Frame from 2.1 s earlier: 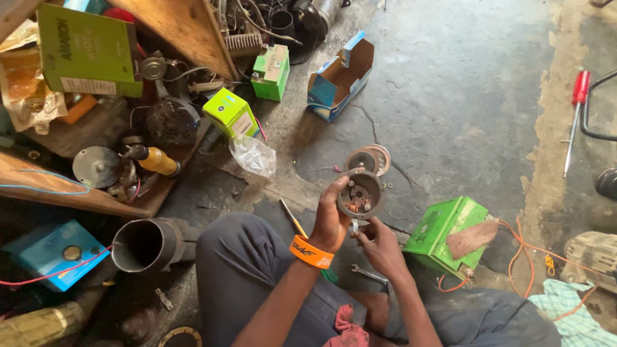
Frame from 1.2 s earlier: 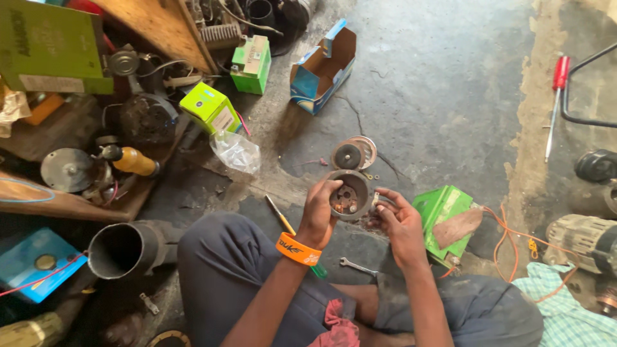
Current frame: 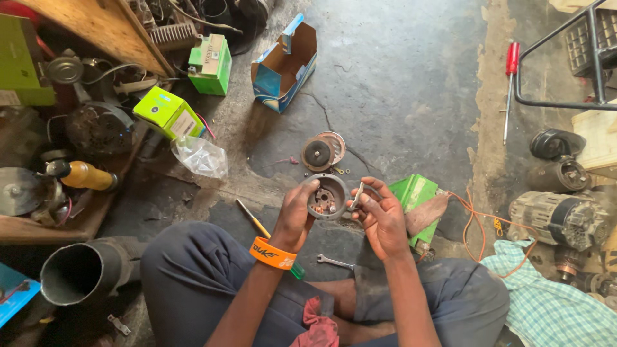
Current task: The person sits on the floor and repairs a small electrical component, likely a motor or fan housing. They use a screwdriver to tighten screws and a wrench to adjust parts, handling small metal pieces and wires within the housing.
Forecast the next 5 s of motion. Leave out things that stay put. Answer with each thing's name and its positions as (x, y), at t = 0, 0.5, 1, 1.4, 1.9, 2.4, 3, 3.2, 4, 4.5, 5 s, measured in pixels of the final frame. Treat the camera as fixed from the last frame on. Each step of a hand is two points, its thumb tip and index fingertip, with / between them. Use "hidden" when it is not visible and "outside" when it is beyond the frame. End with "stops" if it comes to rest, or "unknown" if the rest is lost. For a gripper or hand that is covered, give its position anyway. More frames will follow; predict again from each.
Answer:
round metal horn housing: (326, 197) (329, 203) (332, 205) (335, 213) (331, 207) (288, 183) (288, 181) (308, 186) (336, 205) stops
silver metal strip: (358, 195) (356, 197) (364, 198) (338, 210) (343, 213) (320, 243) stops
small dark contact strip: hidden hidden hidden hidden hidden (323, 204) (334, 205) (342, 194) (347, 195) (342, 202) (342, 202)
left hand: (313, 182)/(326, 183) (317, 185)/(331, 188) (317, 179)/(333, 186) (325, 184)/(341, 196) (321, 183)/(334, 194) (274, 170)/(284, 168) (266, 170)/(277, 165) (292, 170)/(306, 173) (319, 183)/(341, 191) stops
right hand: (365, 196)/(364, 180) (366, 198)/(365, 182) (377, 196)/(371, 181) (346, 214)/(346, 197) (351, 213)/(349, 197) (331, 229)/(330, 222) (338, 207)/(342, 205) (347, 197)/(346, 194) (355, 198)/(355, 189) (350, 203)/(348, 194) (349, 205)/(347, 197)

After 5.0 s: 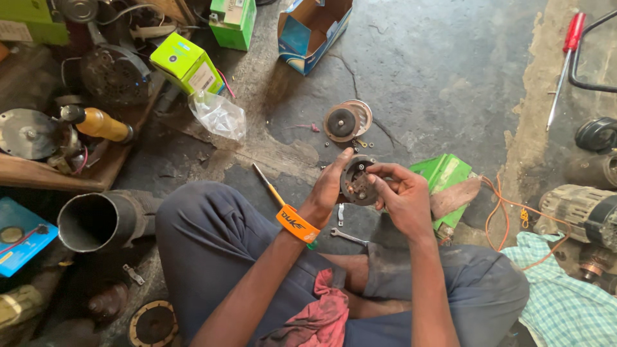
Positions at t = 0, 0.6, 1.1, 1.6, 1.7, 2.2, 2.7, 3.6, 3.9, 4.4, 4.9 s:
round metal horn housing: (362, 180) (360, 181) (358, 178) (362, 184) (363, 184) (362, 185) (364, 186) (366, 188) (367, 188) (368, 188) (376, 183)
small dark contact strip: (364, 175) (365, 177) (366, 198) (375, 188) (375, 189) (374, 187) (373, 192) (373, 188) (375, 186) (367, 191) hidden
left hand: (343, 152)/(366, 165) (343, 154)/(367, 166) (338, 153)/(358, 155) (344, 157)/(367, 169) (344, 157)/(368, 169) (346, 156)/(369, 169) (346, 156)/(368, 174) (352, 159)/(374, 173) (351, 160)/(375, 170) (355, 160)/(377, 175) (373, 198)/(383, 158)
right hand: (371, 179)/(370, 170) (373, 183)/(371, 170) (372, 203)/(372, 195) (381, 190)/(382, 178) (382, 189)/(383, 179) (383, 190)/(381, 178) (387, 190)/(384, 184) (382, 187)/(382, 177) (382, 185)/(383, 175) (371, 190)/(371, 182) (378, 192)/(379, 178)

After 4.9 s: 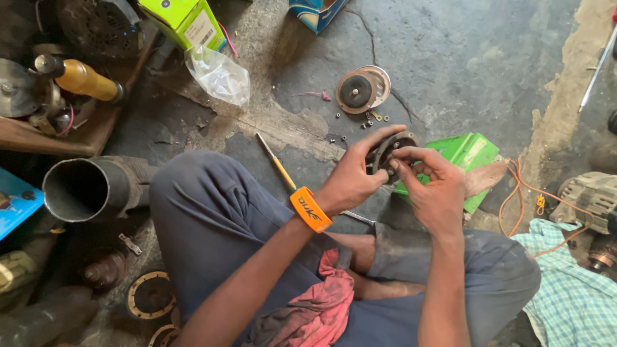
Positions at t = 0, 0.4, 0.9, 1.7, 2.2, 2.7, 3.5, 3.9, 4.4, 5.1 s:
round metal horn housing: (393, 156) (394, 157) (400, 155) (400, 156) (399, 159) (397, 159) (399, 161) (406, 161) (402, 163) (399, 164)
left hand: (389, 172)/(406, 128) (389, 170)/(402, 125) (389, 178)/(398, 122) (389, 179)/(400, 126) (389, 169)/(402, 136) (392, 161)/(401, 141) (392, 163)/(403, 140) (391, 177)/(408, 140) (394, 167)/(403, 145) (394, 167)/(401, 146)
right hand: (394, 165)/(397, 150) (398, 167)/(400, 155) (403, 162)/(405, 150) (401, 162)/(406, 149) (401, 165)/(404, 154) (422, 159)/(427, 151) (428, 159)/(433, 153) (436, 160)/(442, 153) stops

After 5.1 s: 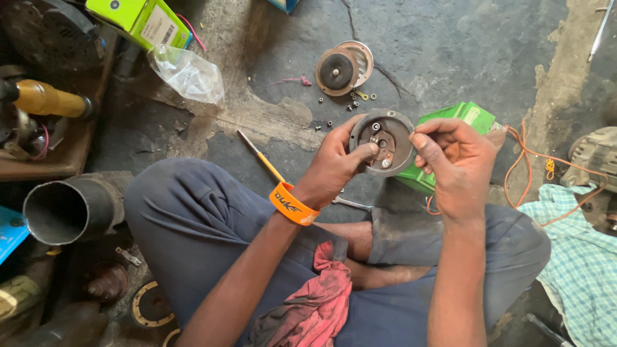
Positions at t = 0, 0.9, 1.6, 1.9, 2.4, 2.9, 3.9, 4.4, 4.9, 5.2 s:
round metal horn housing: (383, 143) (382, 133) (383, 135) (383, 134) (385, 135) (380, 139) (379, 141) (380, 142) (380, 145) (309, 96)
small dark contact strip: (373, 145) hidden hidden hidden hidden hidden (372, 141) (372, 142) (371, 143) (351, 131)
left hand: (376, 148)/(383, 123) (376, 158)/(378, 104) (375, 163)/(382, 100) (376, 164)/(382, 99) (373, 158)/(381, 102) (374, 141)/(380, 114) (375, 148)/(381, 117) (373, 147)/(381, 121) (370, 146)/(375, 121) (304, 106)/(302, 79)
right hand: (417, 138)/(423, 130) (380, 145)/(380, 125) (384, 146)/(388, 127) (384, 147)/(385, 127) (383, 145)/(384, 131) (407, 141)/(412, 129) (410, 139)/(414, 127) (412, 139)/(416, 129) (412, 139)/(418, 129) (414, 134)/(418, 124)

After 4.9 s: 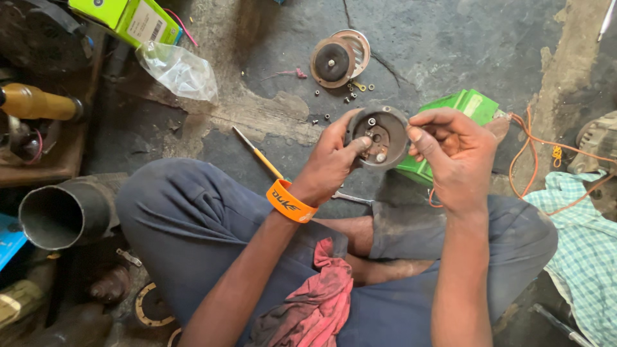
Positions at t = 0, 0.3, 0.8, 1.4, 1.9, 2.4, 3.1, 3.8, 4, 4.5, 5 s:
round metal horn housing: (378, 138) (304, 89) (246, 74) (268, 60) (281, 69) (315, 100) (323, 107) (351, 129) (351, 132) (357, 134) (353, 138)
small dark contact strip: (369, 136) (348, 124) (311, 103) (261, 74) (273, 84) hidden hidden hidden hidden hidden hidden
small yellow insulating strip: (361, 87) (361, 87) (361, 87) hidden hidden (385, 129) (381, 135) (351, 143) (347, 143) (347, 145) hidden
left hand: (368, 139)/(373, 113) (299, 99)/(295, 71) (233, 72)/(236, 53) (220, 57)/(248, 42) (253, 67)/(268, 43) (310, 102)/(316, 73) (315, 106)/(317, 78) (331, 121)/(357, 101) (333, 124)/(359, 101) (342, 132)/(364, 105) (351, 141)/(359, 111)
right hand: (412, 132)/(418, 121) (413, 126)/(417, 116) (375, 131)/(376, 120) (353, 76)/(355, 73) (370, 108)/(375, 88) (385, 136)/(390, 109) (384, 138)/(386, 114) (365, 138)/(368, 124) (361, 140)/(362, 125) (361, 142)/(364, 129) (384, 134)/(385, 121)

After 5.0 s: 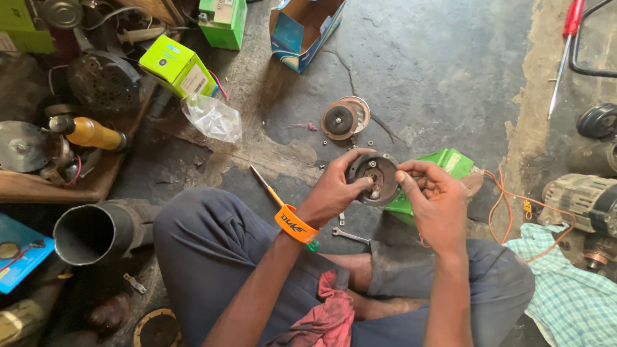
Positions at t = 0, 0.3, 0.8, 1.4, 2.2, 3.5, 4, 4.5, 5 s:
round metal horn housing: (374, 179) (375, 180) (373, 176) (336, 144) (355, 159) (370, 177) (371, 180) stops
silver metal strip: (341, 219) (341, 219) (341, 219) (341, 219) (381, 195) (386, 183) (386, 184) (386, 184) (376, 183)
small yellow insulating strip: hidden hidden hidden hidden (346, 168) hidden hidden hidden (365, 192)
left hand: (373, 182)/(378, 159) (372, 183)/(381, 159) (367, 176)/(374, 155) (331, 150)/(331, 125) (341, 154)/(353, 138) (367, 182)/(371, 159) (371, 184)/(375, 161) (368, 183)/(375, 163) (367, 180)/(380, 164)
right hand: (400, 177)/(400, 167) (397, 178)/(396, 169) (409, 174)/(409, 166) (361, 199)/(365, 199) (384, 201)/(382, 180) (387, 187)/(394, 167) (388, 186)/(394, 168) (388, 186)/(394, 168) (377, 187)/(382, 168)

